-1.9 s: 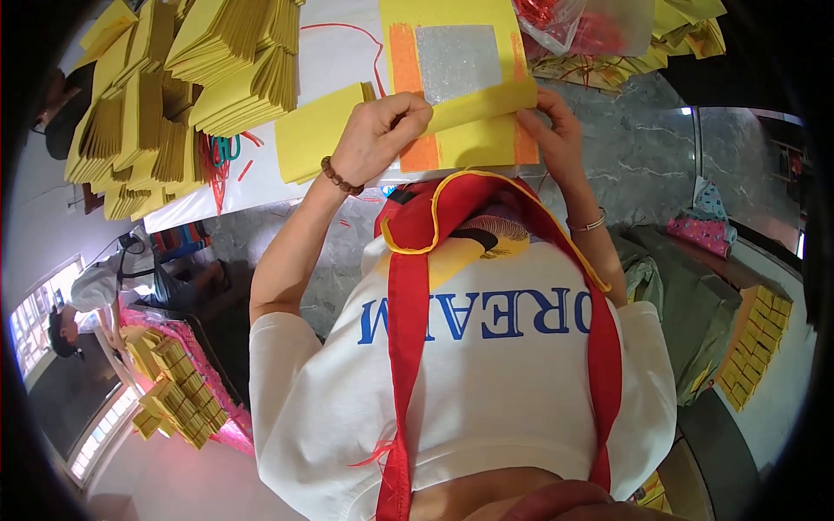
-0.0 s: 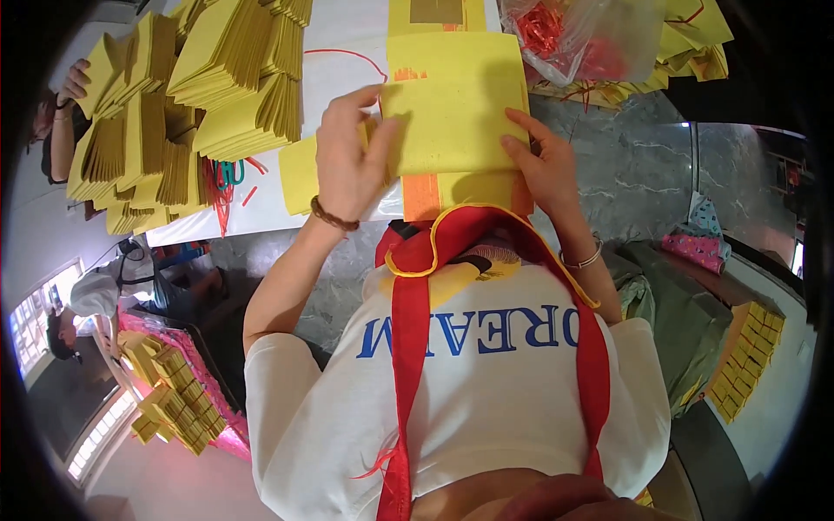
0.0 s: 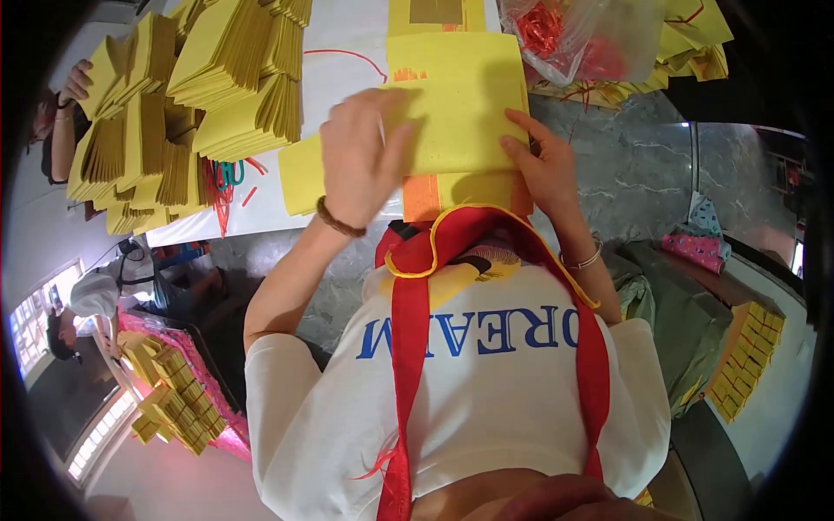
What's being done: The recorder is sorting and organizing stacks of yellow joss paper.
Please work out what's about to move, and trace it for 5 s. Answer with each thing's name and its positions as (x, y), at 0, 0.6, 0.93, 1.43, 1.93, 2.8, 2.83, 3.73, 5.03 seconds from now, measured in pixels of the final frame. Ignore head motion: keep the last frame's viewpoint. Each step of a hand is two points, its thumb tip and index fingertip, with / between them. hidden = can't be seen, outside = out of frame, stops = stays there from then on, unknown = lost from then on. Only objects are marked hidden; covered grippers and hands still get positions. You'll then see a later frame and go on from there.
yellow joss paper with silver foil: (456, 126) (458, 127) (458, 123) (457, 119) (327, 168) (332, 165) (330, 164) stops
yellow joss paper with silver foil: (467, 190) (467, 190) (467, 190) (467, 190) (467, 190) (467, 190) (467, 190) (467, 133) (464, 134)
left hand: (400, 121)/(383, 86) (476, 158)/(477, 111) (470, 174)/(485, 134) (474, 151)/(476, 123) (327, 189)/(331, 161) (354, 202)/(341, 163) (354, 199)/(343, 162) (422, 186)/(422, 179) (419, 180)/(419, 184)
right hand: (507, 141)/(508, 116) (487, 195)/(489, 152) (486, 199)/(495, 146) (549, 171)/(543, 122) (573, 156)/(547, 134) (538, 158)/(531, 141) (534, 159)/(528, 143) (535, 150)/(519, 147) (542, 147)/(520, 144)

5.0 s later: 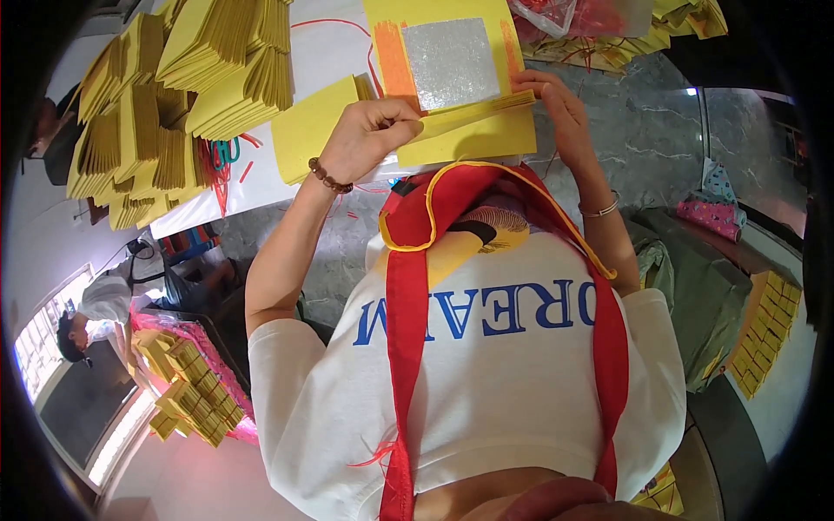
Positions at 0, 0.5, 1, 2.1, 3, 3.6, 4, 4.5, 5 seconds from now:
yellow joss paper with silver foil: (450, 65) (452, 70) (454, 69) (447, 72) (447, 69) (447, 72) (448, 70) (353, 83) (324, 129)
left hand: (412, 127)/(413, 134) (412, 124)/(413, 130) (423, 138)/(405, 73) (399, 93)/(399, 106) (478, 106)/(481, 64) (478, 117)/(480, 70) (473, 121)/(478, 79) (354, 119)/(347, 76) (330, 156)/(327, 125)
right hand: (541, 88)/(518, 88) (531, 101)/(518, 90) (524, 110)/(519, 89) (509, 87)/(509, 57) (505, 79)/(504, 57) (487, 144)/(487, 92) (493, 141)/(489, 91) (581, 84)/(554, 59) (563, 89)/(535, 79)

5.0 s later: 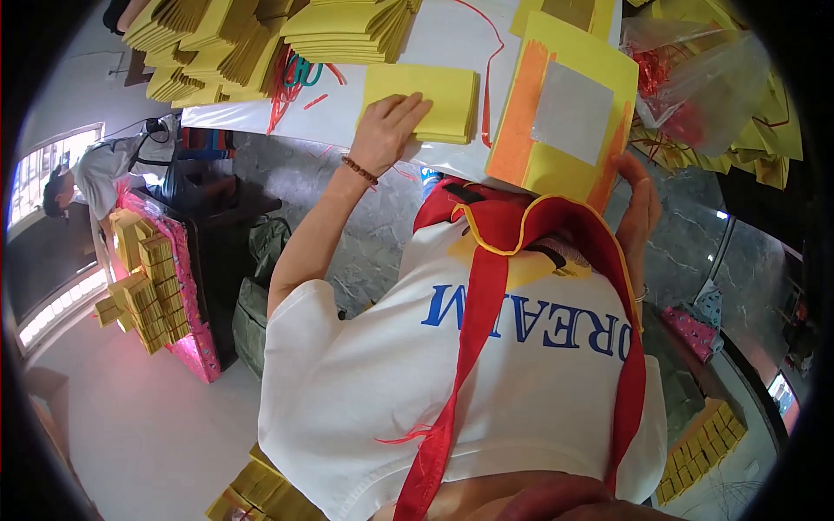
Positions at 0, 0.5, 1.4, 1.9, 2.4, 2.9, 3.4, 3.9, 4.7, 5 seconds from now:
yellow joss paper with silver foil: (564, 115) (564, 115) (584, 132) (577, 122) (577, 120) (575, 126) (577, 125) (585, 117) (578, 150) (584, 119)
left hand: (410, 129)/(424, 99) (427, 140)/(427, 105) (515, 177)/(528, 161) (516, 146)/(510, 146) (516, 140)/(512, 144) (518, 145)/(521, 149) (515, 172)/(529, 159) (520, 153)/(533, 142) (492, 165)/(520, 147) (509, 118)/(498, 126)
right hand: (643, 178)/(622, 157) (630, 173)/(621, 153) (612, 172)/(597, 161) (622, 166)/(598, 157) (599, 176)/(600, 155) (595, 177)/(600, 155) (597, 179)/(603, 156) (594, 170)/(601, 151) (583, 209)/(588, 186) (604, 163)/(610, 141)

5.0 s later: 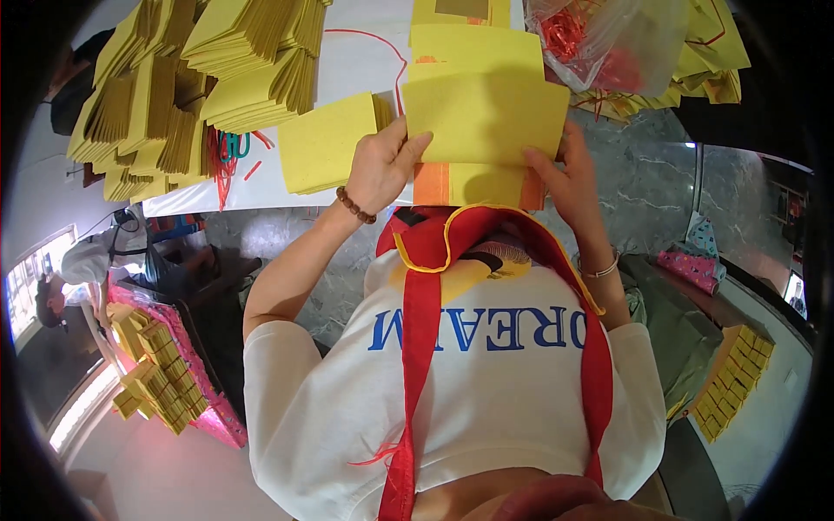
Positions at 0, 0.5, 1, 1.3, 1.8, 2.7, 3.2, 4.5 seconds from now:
yellow joss paper with silver foil: (485, 120) (478, 111) (479, 107) (478, 107) (476, 111) (471, 108) (327, 145) (328, 141)
left hand: (423, 137)/(416, 148) (426, 113)/(422, 122) (425, 107)/(419, 114) (424, 100)/(410, 80) (501, 147)/(500, 94) (465, 138)/(482, 98) (326, 165)/(334, 134) (422, 201)/(424, 161)
right hand: (530, 150)/(533, 125) (528, 128)/(534, 106) (528, 123)/(536, 100) (528, 123)/(534, 102) (526, 144)/(537, 114) (598, 157)/(577, 123) (584, 153)/(554, 132) (544, 149)/(534, 138)

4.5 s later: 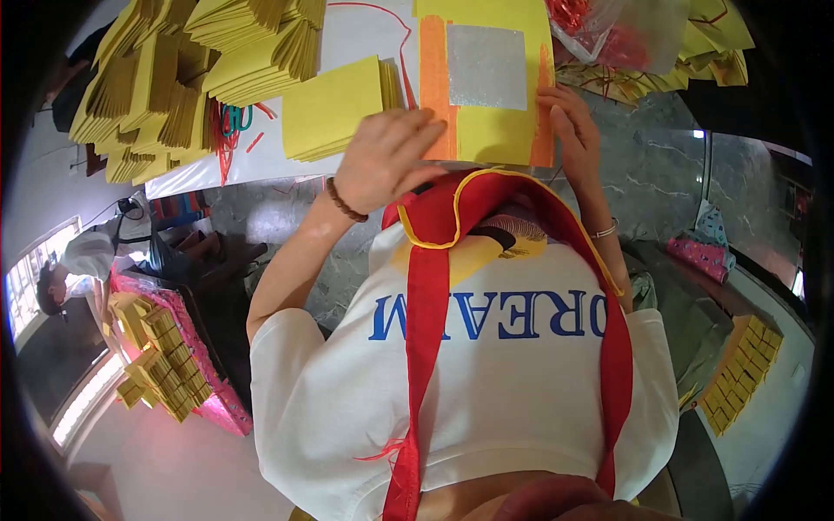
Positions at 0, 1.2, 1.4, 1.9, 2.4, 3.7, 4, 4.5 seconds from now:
yellow joss paper with silver foil: (485, 76) (484, 72) (485, 69) (490, 94) (492, 74) (485, 72) (487, 74) (481, 64)
left hand: (427, 160)/(429, 119) (437, 123)/(438, 121) (438, 128)/(443, 116) (411, 123)/(446, 100) (435, 88)/(420, 100) (501, 115)/(508, 71) (503, 123)/(515, 77) (471, 94)/(491, 54)
right hand: (552, 110)/(541, 100) (547, 118)/(539, 102) (536, 118)/(538, 98) (541, 128)/(546, 110) (539, 100)/(538, 78) (519, 145)/(519, 111) (517, 151)/(514, 116) (604, 112)/(580, 89)

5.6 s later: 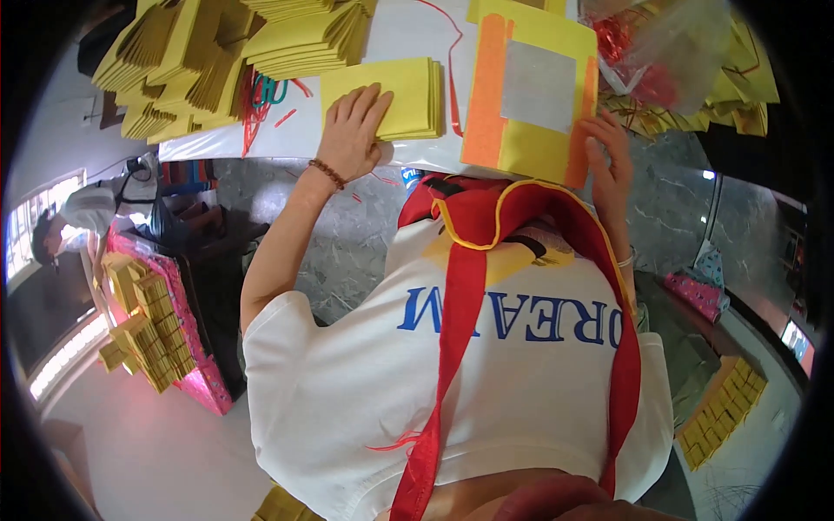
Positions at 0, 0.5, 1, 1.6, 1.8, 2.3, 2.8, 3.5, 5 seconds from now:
left hand: (373, 142)/(389, 93) (478, 182)/(511, 138) (495, 150)/(497, 141) (489, 139)/(484, 139) (491, 133)/(487, 135) (488, 124)/(488, 131) (493, 127)/(491, 133) (464, 108)/(507, 92) (483, 84)/(481, 90)
right hand: (588, 140)/(585, 124) (584, 141)/(572, 132) (593, 138)/(571, 131) (599, 137)/(570, 129) (599, 142)/(572, 125) (567, 150)/(570, 130) (568, 147)/(568, 128) (575, 146)/(578, 129) (574, 116)/(576, 100)

